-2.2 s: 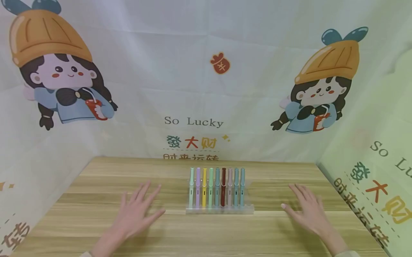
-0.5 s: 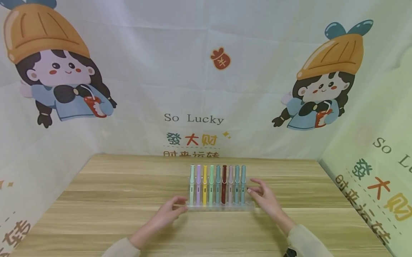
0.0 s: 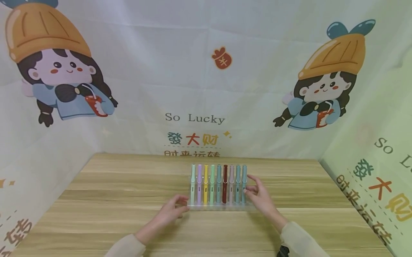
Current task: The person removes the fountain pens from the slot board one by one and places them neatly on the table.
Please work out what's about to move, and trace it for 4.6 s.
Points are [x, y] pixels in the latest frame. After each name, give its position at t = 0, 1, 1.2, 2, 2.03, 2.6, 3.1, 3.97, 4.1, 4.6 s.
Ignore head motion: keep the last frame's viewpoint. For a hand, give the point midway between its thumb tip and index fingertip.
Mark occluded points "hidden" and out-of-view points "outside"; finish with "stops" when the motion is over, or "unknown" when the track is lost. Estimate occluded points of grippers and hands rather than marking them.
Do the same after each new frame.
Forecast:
light blue fountain pen: [244, 184] [245, 182] [247, 179] [258, 187] [258, 188] [263, 199] [265, 208] stops
right hand: [239, 179] [239, 175] [241, 173] [250, 179] [250, 180] [253, 190] [254, 197] [256, 199] [256, 196] [250, 187]

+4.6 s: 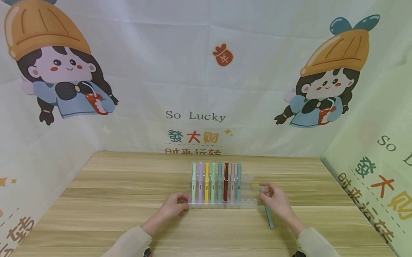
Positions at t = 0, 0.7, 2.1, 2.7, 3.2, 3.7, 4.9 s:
teal blue fountain pen: [239, 182] [239, 182] [239, 181] [243, 179] [251, 182] [260, 186] [274, 206]
right hand: [251, 185] [236, 178] [233, 176] [236, 171] [243, 175] [251, 178] [262, 195]

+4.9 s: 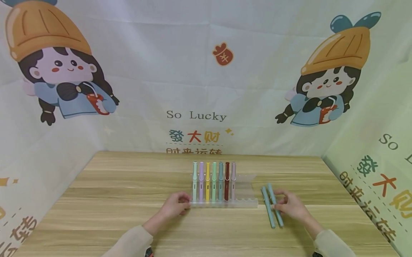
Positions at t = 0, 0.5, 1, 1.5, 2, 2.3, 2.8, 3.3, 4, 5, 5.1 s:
pale pink fountain pen: [234, 181] [234, 181] [234, 181] [234, 181] [234, 181] [234, 181] [234, 181] [234, 181] [234, 180] [245, 180] [246, 180]
right hand: [263, 194] [264, 197] [264, 196] [259, 188] [246, 186] [238, 183] [230, 178] [228, 176] [228, 174] [237, 172] [239, 173]

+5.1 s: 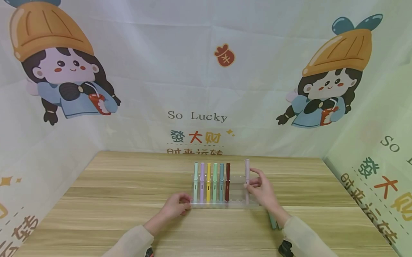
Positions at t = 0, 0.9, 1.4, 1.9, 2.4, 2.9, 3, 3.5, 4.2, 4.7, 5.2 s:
pale pink fountain pen: [247, 181] [267, 187] [279, 194] [282, 205] [282, 208] stops
right hand: [240, 174] [258, 179] [268, 184] [271, 196] [270, 199] [270, 192] [268, 190] [251, 186] [232, 182] [225, 176] [223, 178]

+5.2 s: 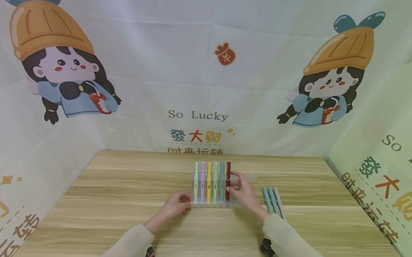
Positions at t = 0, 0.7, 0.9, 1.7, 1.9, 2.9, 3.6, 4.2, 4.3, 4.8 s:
dark red fountain pen: [228, 181] [229, 180] [230, 177] [244, 179] [249, 179] [281, 186] [287, 200] [287, 206] stops
right hand: [223, 177] [223, 174] [224, 171] [237, 172] [241, 171] [270, 177] [276, 190] [275, 197] stops

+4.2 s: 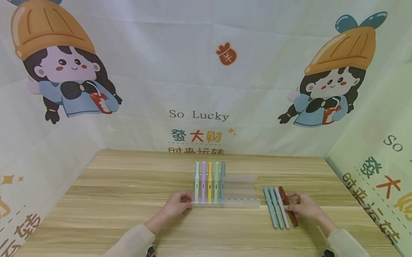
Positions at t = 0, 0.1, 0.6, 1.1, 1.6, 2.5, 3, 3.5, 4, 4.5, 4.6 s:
right hand: [276, 197] [276, 197] [276, 196] [270, 186] [258, 185] [236, 184] [225, 181] [219, 176] stops

